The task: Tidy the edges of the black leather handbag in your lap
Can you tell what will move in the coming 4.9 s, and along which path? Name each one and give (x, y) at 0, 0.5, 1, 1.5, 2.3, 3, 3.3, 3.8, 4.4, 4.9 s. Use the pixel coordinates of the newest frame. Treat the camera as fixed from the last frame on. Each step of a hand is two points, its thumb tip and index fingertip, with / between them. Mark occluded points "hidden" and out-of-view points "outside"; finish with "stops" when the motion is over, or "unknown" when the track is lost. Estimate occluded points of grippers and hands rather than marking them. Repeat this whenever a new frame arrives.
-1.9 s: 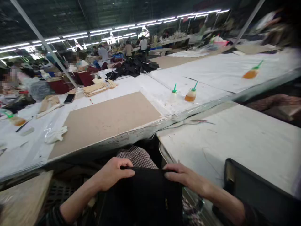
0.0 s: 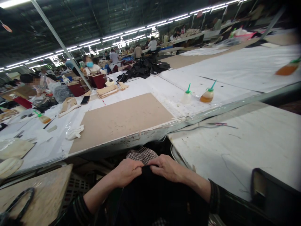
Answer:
black leather handbag with gold clasp: (150, 195) (166, 194) (166, 184) (151, 192) (133, 195) (122, 188) (125, 184) (126, 185) (132, 188) (135, 194)
left hand: (141, 170)/(140, 176) (124, 153)/(127, 154) (133, 187)/(134, 178) (134, 205)/(134, 208) (117, 203)/(118, 196) (107, 194)/(106, 196) (108, 187)/(107, 195) (112, 184)/(114, 184) (124, 170)/(121, 177) (129, 171)/(125, 175)
right hand: (154, 169)/(151, 173) (162, 155)/(163, 158) unknown

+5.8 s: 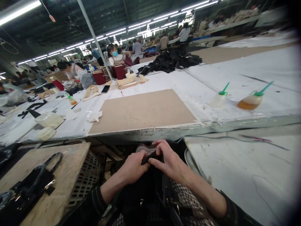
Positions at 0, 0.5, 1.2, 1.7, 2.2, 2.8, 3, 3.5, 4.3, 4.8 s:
black leather handbag with gold clasp: (150, 191) (165, 204) (170, 193) (162, 190) (156, 190) (155, 186) (155, 184) (156, 186) (185, 175) (191, 167)
left hand: (149, 165)/(148, 164) (146, 171)/(150, 166) (154, 174)/(153, 169) (152, 175)/(149, 172) (146, 175)/(143, 174) (145, 164)/(141, 164) (146, 162)/(141, 163) (147, 163)/(143, 164) (171, 150)/(166, 151) (176, 149)/(173, 145)
right hand: (153, 161)/(158, 157) (197, 220)/(186, 170) (197, 187)/(187, 172) (179, 180)/(178, 173) (174, 179)/(170, 177) (169, 171)/(178, 176) (169, 170)/(179, 171) (163, 173)/(163, 175) (183, 157)/(189, 166) (183, 153)/(181, 155)

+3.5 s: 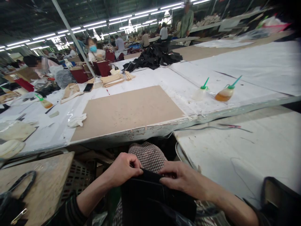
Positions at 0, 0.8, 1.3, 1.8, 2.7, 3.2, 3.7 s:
black leather handbag with gold clasp: (156, 200) (186, 179) (190, 169) (190, 177) (180, 172) (184, 176) (184, 197)
left hand: (143, 173)/(138, 174) (167, 153)/(162, 154) (172, 149)/(168, 146) (157, 165)/(160, 160) (154, 153)/(150, 159) (151, 157)/(154, 162) (154, 165)/(143, 167)
right hand: (162, 181)/(161, 183) (181, 159)/(187, 168) (180, 154)/(177, 156) (174, 160)/(172, 163) (160, 155)/(162, 155) (163, 156)/(165, 160) (164, 167)/(171, 170)

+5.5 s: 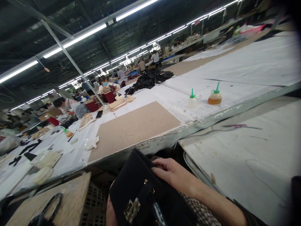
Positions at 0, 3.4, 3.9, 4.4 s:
black leather handbag: hidden hidden (152, 187) (178, 198)

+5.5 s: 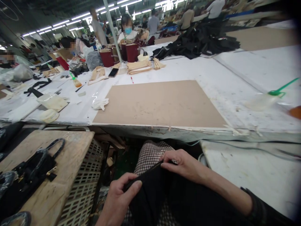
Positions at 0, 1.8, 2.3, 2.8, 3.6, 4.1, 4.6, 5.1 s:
black leather handbag: (172, 198) outside outside outside outside outside outside outside
left hand: (141, 181)/(140, 182) (179, 194)/(179, 183) (168, 214)/(176, 205) (185, 199)/(184, 191) (199, 206)/(192, 204) (203, 208)/(208, 198) (235, 211)/(232, 203) (233, 225)/(215, 215)
right hand: (161, 165)/(166, 168) outside outside outside/(244, 224) outside outside outside outside

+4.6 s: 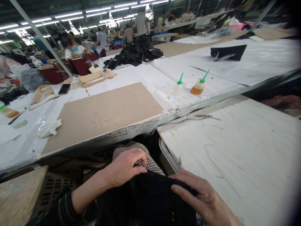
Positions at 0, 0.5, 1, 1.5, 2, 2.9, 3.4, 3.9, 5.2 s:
black leather handbag: (150, 202) (151, 205) (151, 213) (154, 210) (155, 210) (155, 207) (156, 205) (151, 202) (151, 202)
left hand: (147, 172)/(144, 167) (144, 182)/(137, 183) (144, 184)/(142, 180) (146, 177)/(142, 178) (145, 176)/(143, 178) (146, 182)/(144, 186) (144, 190)/(145, 192) (141, 170)/(135, 174) (145, 176)/(141, 178)
right hand: (174, 186)/(168, 185) (176, 190)/(166, 184) (176, 197)/(165, 186) (180, 195)/(172, 189) (179, 195)/(171, 188) (173, 182)/(169, 178) (171, 178)/(167, 179) (169, 178)/(164, 177) (170, 178)/(165, 177)

